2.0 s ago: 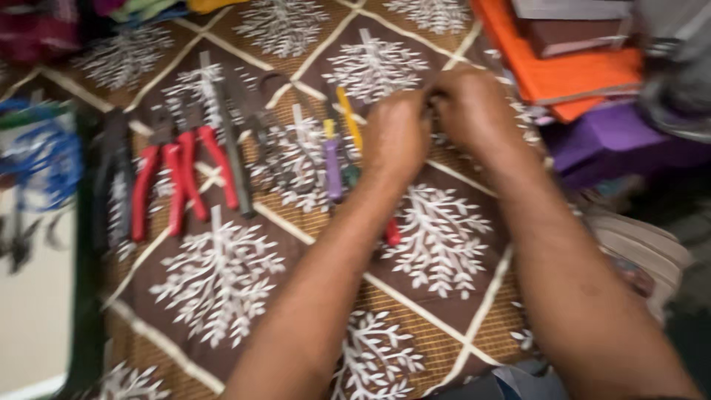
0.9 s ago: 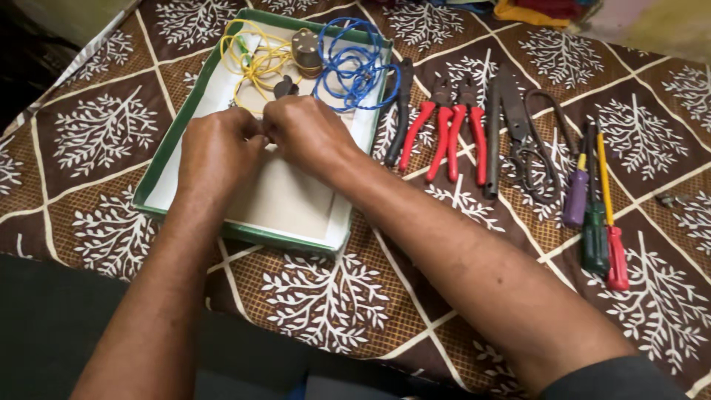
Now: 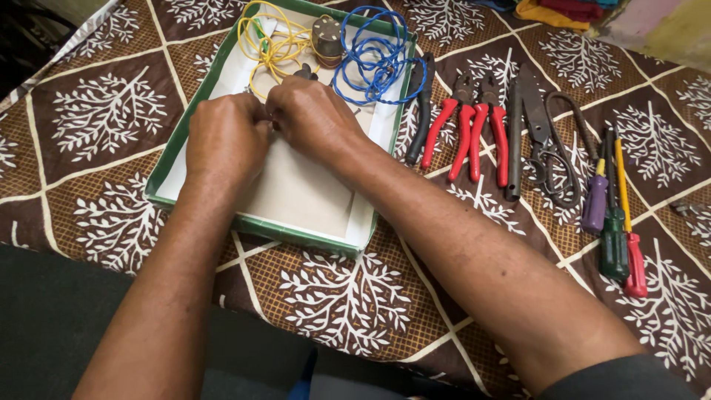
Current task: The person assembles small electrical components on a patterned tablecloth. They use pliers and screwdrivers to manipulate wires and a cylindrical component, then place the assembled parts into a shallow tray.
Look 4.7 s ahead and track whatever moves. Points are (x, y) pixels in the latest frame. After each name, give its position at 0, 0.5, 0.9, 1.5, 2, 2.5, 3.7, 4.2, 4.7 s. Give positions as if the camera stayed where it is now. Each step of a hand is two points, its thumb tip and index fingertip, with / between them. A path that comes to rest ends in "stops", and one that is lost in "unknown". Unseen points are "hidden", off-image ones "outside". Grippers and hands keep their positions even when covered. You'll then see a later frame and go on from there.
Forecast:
small metal nut: (691, 211) (691, 211) (691, 211) (691, 211) (685, 208) (679, 205) (523, 119) (312, 118) (303, 116)
left hand: (265, 125)/(263, 118) (326, 106)/(317, 100) (439, 115)/(430, 101) (626, 165)/(623, 153) (687, 206)/(680, 203) (675, 206)/(695, 203) (524, 139)/(519, 125) (315, 131)/(310, 120) (275, 133)/(281, 122)
right hand: (278, 118)/(275, 111) (337, 97)/(327, 90) (447, 105)/(443, 91) (629, 156)/(621, 143) outside (704, 211)/(696, 197) (533, 128)/(529, 119) (317, 118)/(315, 109) (295, 118)/(289, 112)

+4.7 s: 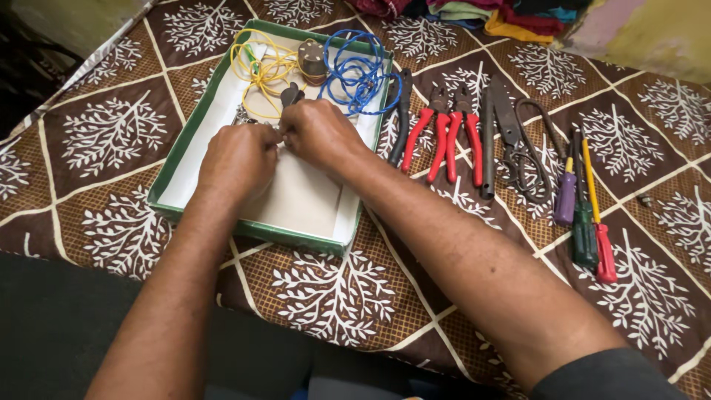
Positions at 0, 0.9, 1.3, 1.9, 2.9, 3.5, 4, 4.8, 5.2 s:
small metal nut: (644, 200) (644, 200) (644, 200) (644, 200) (639, 204) (627, 176) (519, 135) (270, 138) (266, 139)
small metal nut: (298, 133) (285, 131) (285, 135) (286, 141) stops
left hand: (273, 148)/(279, 139) (273, 143)/(279, 135) (303, 136)/(304, 126) (504, 148)/(505, 137) (635, 213)/(639, 212) (636, 187)/(638, 180) (520, 145)/(517, 136) (261, 145)/(259, 136) (253, 153)/(254, 140)
right hand: (292, 134)/(286, 130) (297, 126)/(292, 123) (317, 118)/(313, 114) (513, 134)/(513, 122) (658, 210)/(655, 196) (643, 188)/(646, 177) (531, 141)/(531, 128) (287, 139)/(278, 131) (266, 142)/(264, 137)

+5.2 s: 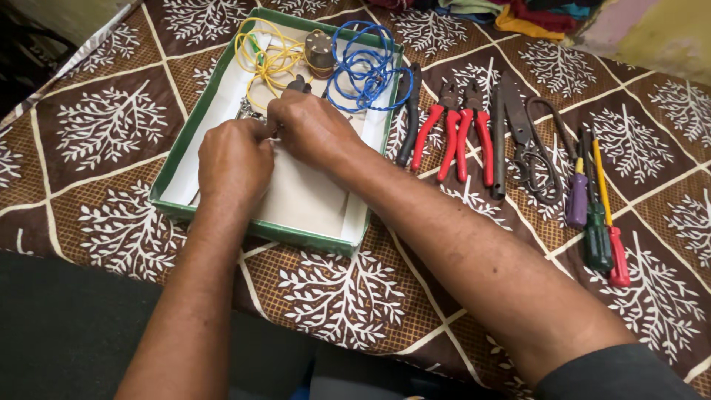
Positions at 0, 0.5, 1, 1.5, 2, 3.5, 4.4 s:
screwdriver with red handle and yellow shaft: (608, 217) (608, 217) (608, 217) (608, 217) (608, 217) (620, 198) (630, 186)
left hand: (268, 142)/(269, 129) (269, 143)/(269, 133) (272, 140)/(270, 132) (373, 127)/(368, 116) (533, 160)/(531, 148) (617, 194)/(608, 185) (640, 207)/(613, 209)
right hand: (281, 132)/(279, 126) (290, 130)/(282, 123) (317, 124)/(305, 111) (402, 120)/(402, 106) (546, 153)/(547, 137) (636, 168)/(645, 138) (669, 146)/(652, 130)

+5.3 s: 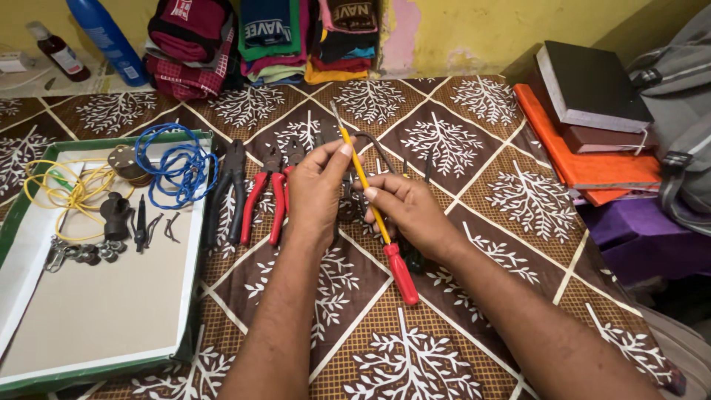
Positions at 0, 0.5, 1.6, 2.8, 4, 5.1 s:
screwdriver with red handle and yellow shaft: (372, 206) (375, 207) (393, 173) (406, 199) (349, 174) (181, 238)
left hand: (346, 147)/(352, 141) (350, 157)/(356, 125) (409, 200)/(404, 222) (352, 167)/(352, 139) (336, 153)/(326, 128) (161, 203)/(163, 179)
right hand: (371, 193)/(357, 191) (368, 189)/(361, 172) (398, 168)/(387, 174) (406, 182)/(381, 177) (368, 200)/(354, 171) (167, 268)/(159, 212)

